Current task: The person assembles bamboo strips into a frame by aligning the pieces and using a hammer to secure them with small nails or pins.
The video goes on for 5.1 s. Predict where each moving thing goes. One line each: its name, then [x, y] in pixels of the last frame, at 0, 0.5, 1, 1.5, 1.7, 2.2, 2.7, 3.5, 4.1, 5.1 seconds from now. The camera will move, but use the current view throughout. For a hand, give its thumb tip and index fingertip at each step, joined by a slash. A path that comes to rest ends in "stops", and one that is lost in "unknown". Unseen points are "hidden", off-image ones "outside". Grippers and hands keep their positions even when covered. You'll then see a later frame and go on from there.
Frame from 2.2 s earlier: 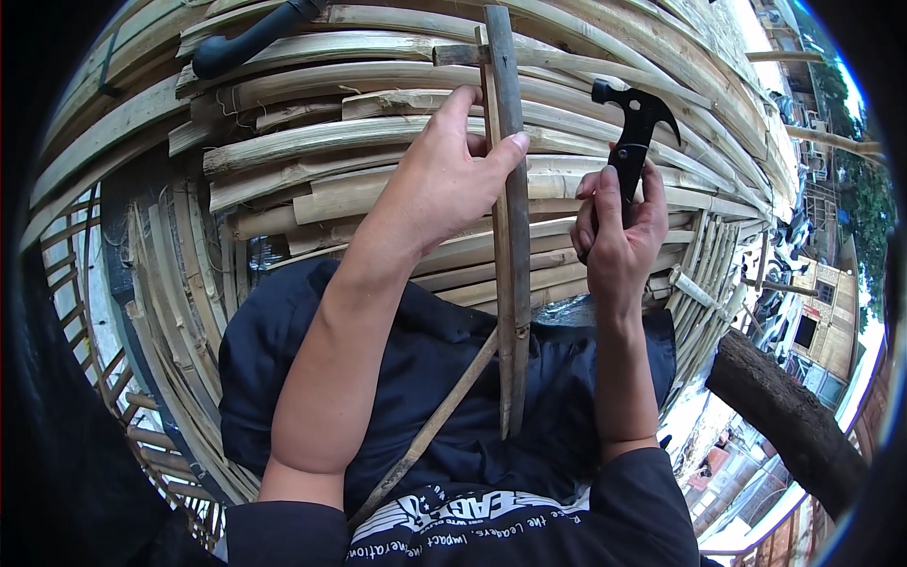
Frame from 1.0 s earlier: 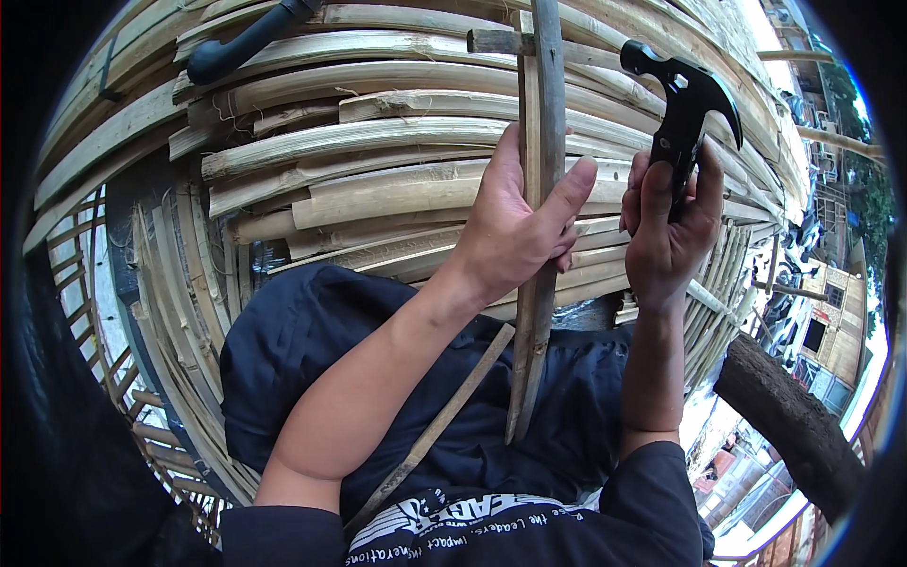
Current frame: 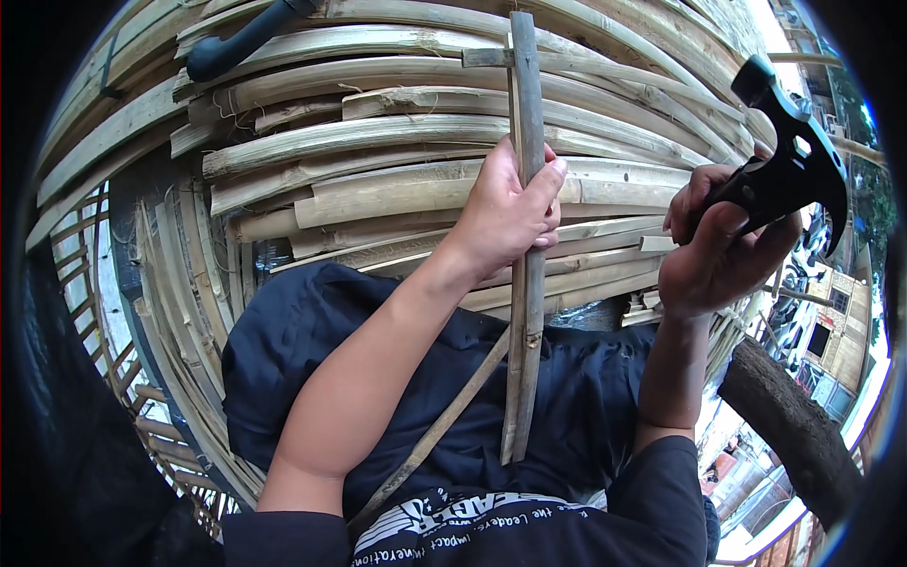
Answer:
black claw hammer: [765, 181] [681, 132] [658, 103] [623, 102] [587, 100] [583, 103] [590, 117] [641, 91] [623, 95] [593, 55]
right hand: [728, 205]/[762, 148] [633, 149]/[660, 113] [614, 134]/[635, 91] [611, 136]/[632, 80] [588, 133]/[601, 77] [580, 134]/[586, 79] [585, 143]/[593, 84] [606, 119]/[634, 64] [612, 119]/[634, 68] [591, 83]/[600, 35]

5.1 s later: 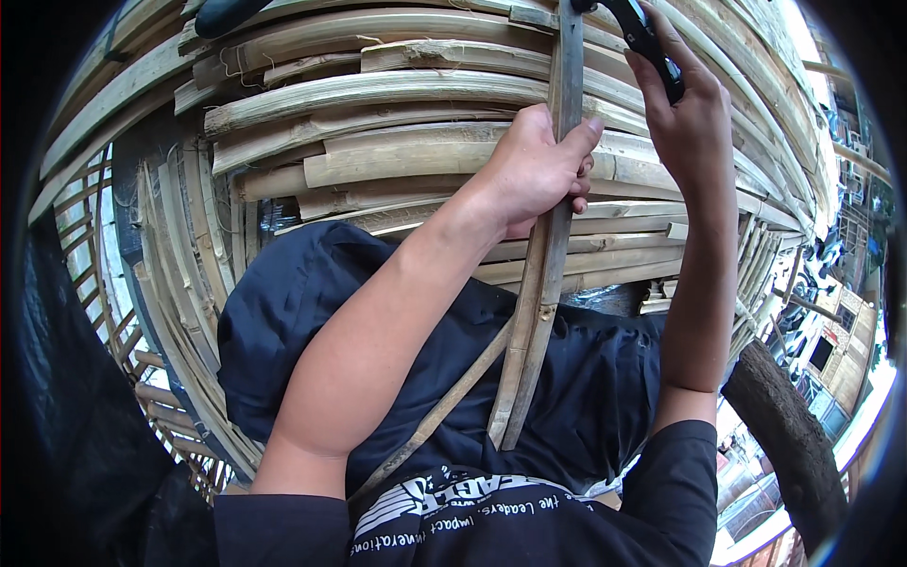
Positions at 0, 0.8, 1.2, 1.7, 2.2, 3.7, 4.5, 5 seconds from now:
black claw hammer: [641, 31] [637, 39] [638, 40] [636, 43] [645, 46] [652, 76] [689, 79] [636, 77]
left hand: [607, 125]/[594, 144] [619, 118]/[597, 138] [609, 107]/[595, 140] [581, 91]/[577, 140] [573, 91]/[566, 136] [588, 102]/[572, 142] [592, 106]/[572, 145] [584, 100]/[566, 138]
right hand: [637, 59]/[649, 12] [636, 55]/[650, 1] [635, 54]/[650, 1] [635, 62]/[652, 4] [644, 59]/[661, 2] [643, 101]/[665, 54] [658, 114]/[688, 62] [626, 108]/[642, 50]

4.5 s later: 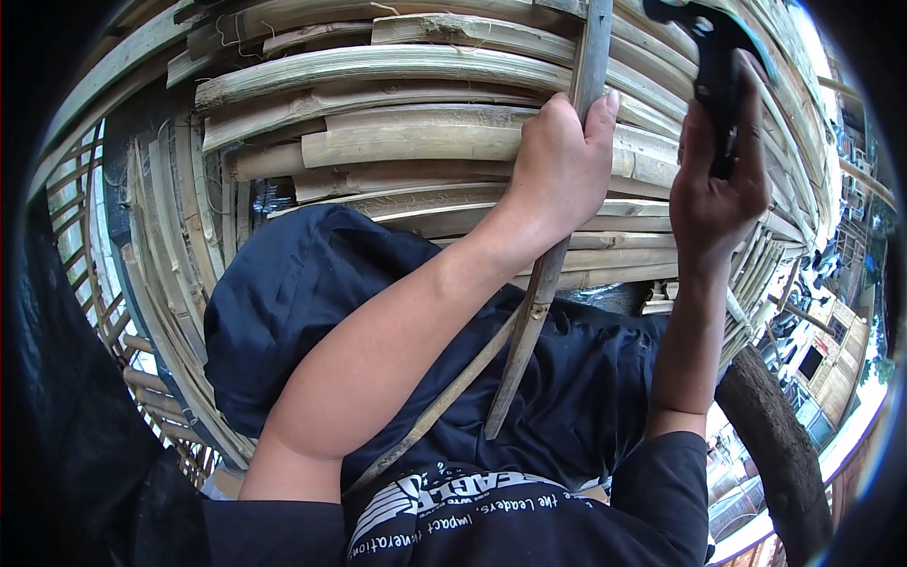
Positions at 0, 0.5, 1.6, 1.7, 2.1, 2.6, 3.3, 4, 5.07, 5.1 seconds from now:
black claw hammer: [719, 78] [662, 70] [634, 65] [632, 52] [634, 75] [649, 67] [642, 63] [634, 72] [657, 101] [659, 112]
left hand: [613, 94]/[587, 134] [604, 88]/[580, 126] [605, 101]/[584, 137] [603, 99]/[584, 137] [607, 98]/[585, 132] [605, 92]/[580, 132] [611, 93]/[587, 134] [608, 109]/[584, 131] stops
right hand: [683, 109]/[718, 61] [648, 100]/[670, 43] [640, 85]/[639, 13] [645, 87]/[646, 24] [653, 107]/[655, 39] [666, 109]/[667, 44] [658, 104]/[654, 38] [667, 116]/[626, 56] [659, 128]/[685, 117] [662, 128]/[688, 118]

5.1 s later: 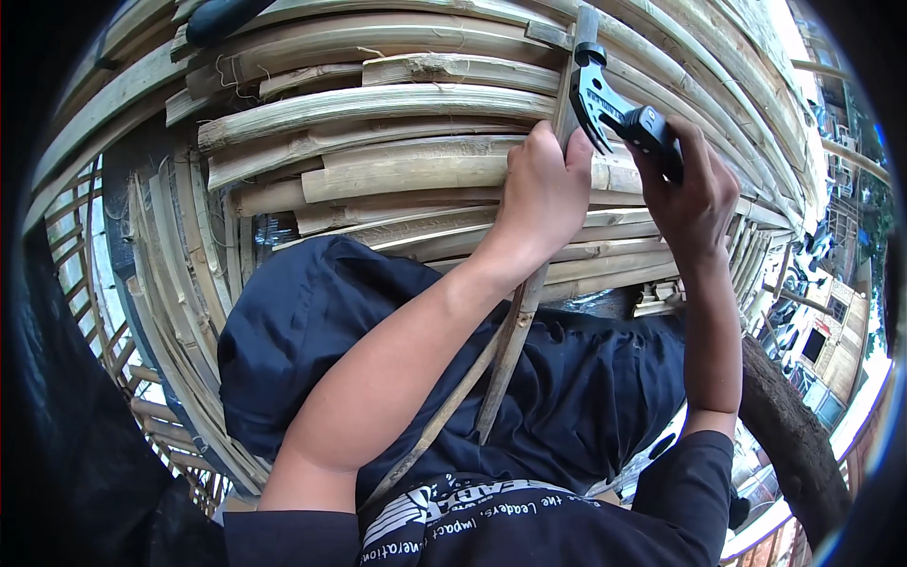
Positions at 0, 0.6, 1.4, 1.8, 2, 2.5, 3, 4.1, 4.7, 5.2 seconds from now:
black claw hammer: [632, 125] [656, 166] [645, 145] [649, 131] [636, 148] [640, 110] [632, 120] [639, 90] [694, 92] [703, 96]
nailed bamboo strip frame: [551, 220] [552, 217] [551, 225] [549, 225] [548, 226] [552, 216] [553, 227] [578, 241] [583, 244] [585, 245]
left hand: [585, 132]/[566, 155] [591, 122]/[571, 150] [589, 131]/[568, 159] [590, 129]/[567, 156] [588, 130]/[569, 159] [591, 124]/[572, 153] [591, 130]/[568, 153] [614, 134]/[593, 147] stops
right hand: [637, 140]/[660, 127] [647, 144]/[667, 134] [653, 143]/[664, 133] [653, 139]/[668, 124] [646, 145]/[658, 131] [642, 137]/[654, 119] [622, 144]/[645, 144] [633, 124]/[665, 129] [644, 125]/[676, 141] [657, 132]/[686, 145]

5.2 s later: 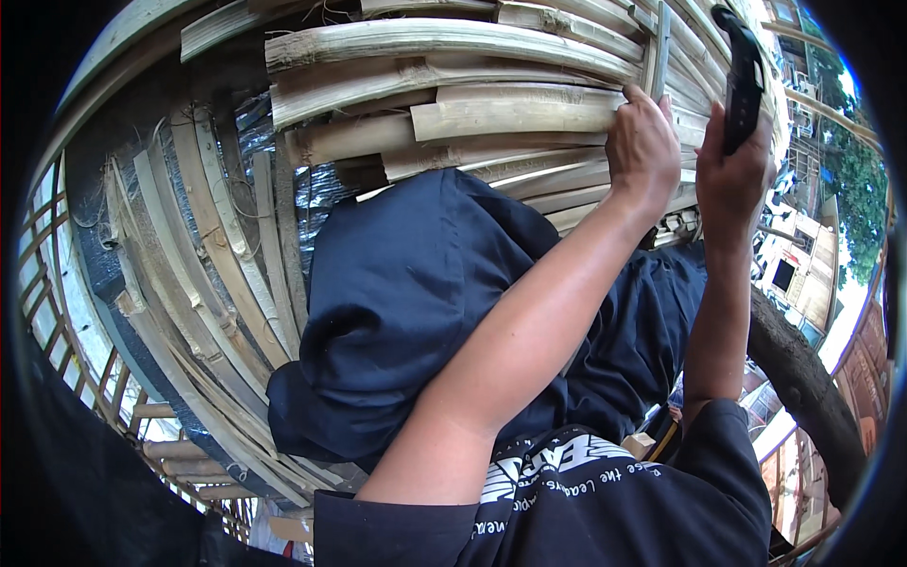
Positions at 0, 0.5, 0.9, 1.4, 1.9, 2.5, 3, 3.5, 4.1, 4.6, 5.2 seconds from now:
black claw hammer: [744, 82] [709, 69] [738, 82] [755, 85] [708, 78] [753, 103] [747, 91] [733, 101] [712, 217] [721, 228] [714, 223]
nailed bamboo strip frame: [638, 184] [638, 182] [640, 186] [638, 178] [636, 184] [637, 188] [637, 187] [625, 173] [600, 181] [591, 190] [593, 187]
left hand: [664, 100]/[643, 107] [662, 96]/[641, 103] [664, 104]/[644, 112] [664, 99]/[644, 110] [662, 99]/[641, 106] [665, 102]/[644, 110] [668, 108]/[647, 116] [663, 90]/[642, 104] [652, 84]/[633, 107] [647, 66]/[641, 92] [653, 64]/[641, 91]
right hand: [713, 102]/[727, 112] [702, 97]/[719, 106] [711, 100]/[729, 113] [727, 102]/[742, 109] [695, 99]/[712, 110] [723, 113]/[736, 122] [719, 105]/[733, 111] [721, 122]/[737, 138] [694, 223]/[687, 225] [708, 232]/[693, 240] [699, 228]/[687, 237]

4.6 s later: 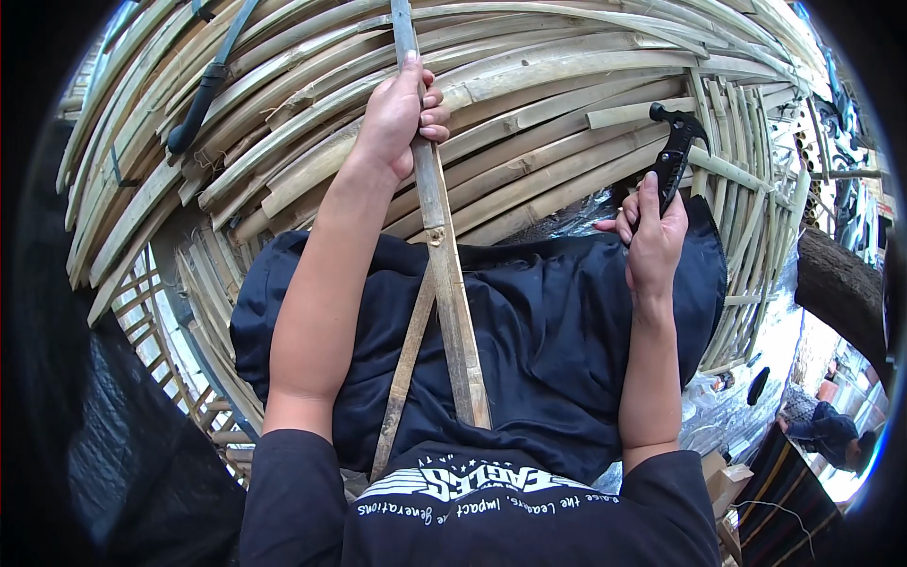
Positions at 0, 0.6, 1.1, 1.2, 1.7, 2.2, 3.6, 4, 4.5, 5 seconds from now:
black claw hammer: [673, 159] [655, 156] [639, 155] [633, 155] [626, 156] hidden [682, 166] [679, 165] [635, 159] [617, 159]
nailed bamboo strip frame: [432, 191] [433, 188] [453, 177] [456, 171] [457, 144] [527, 114] hidden [440, 87] [418, 58] [407, 40]
left hand: [411, 54]/[433, 76] [413, 48]/[436, 74] [428, 44]/[449, 83] [428, 43]/[447, 85] [424, 4]/[451, 52] outside/[579, 24] unknown
right hand: [651, 173]/[639, 193] [633, 173]/[626, 193] [616, 173]/[616, 190] [611, 173]/[612, 190] [606, 176]/[607, 197] [625, 169]/[620, 179] [662, 168]/[648, 188] [657, 170]/[645, 191] [615, 180]/[611, 193] [599, 183]/[598, 197]

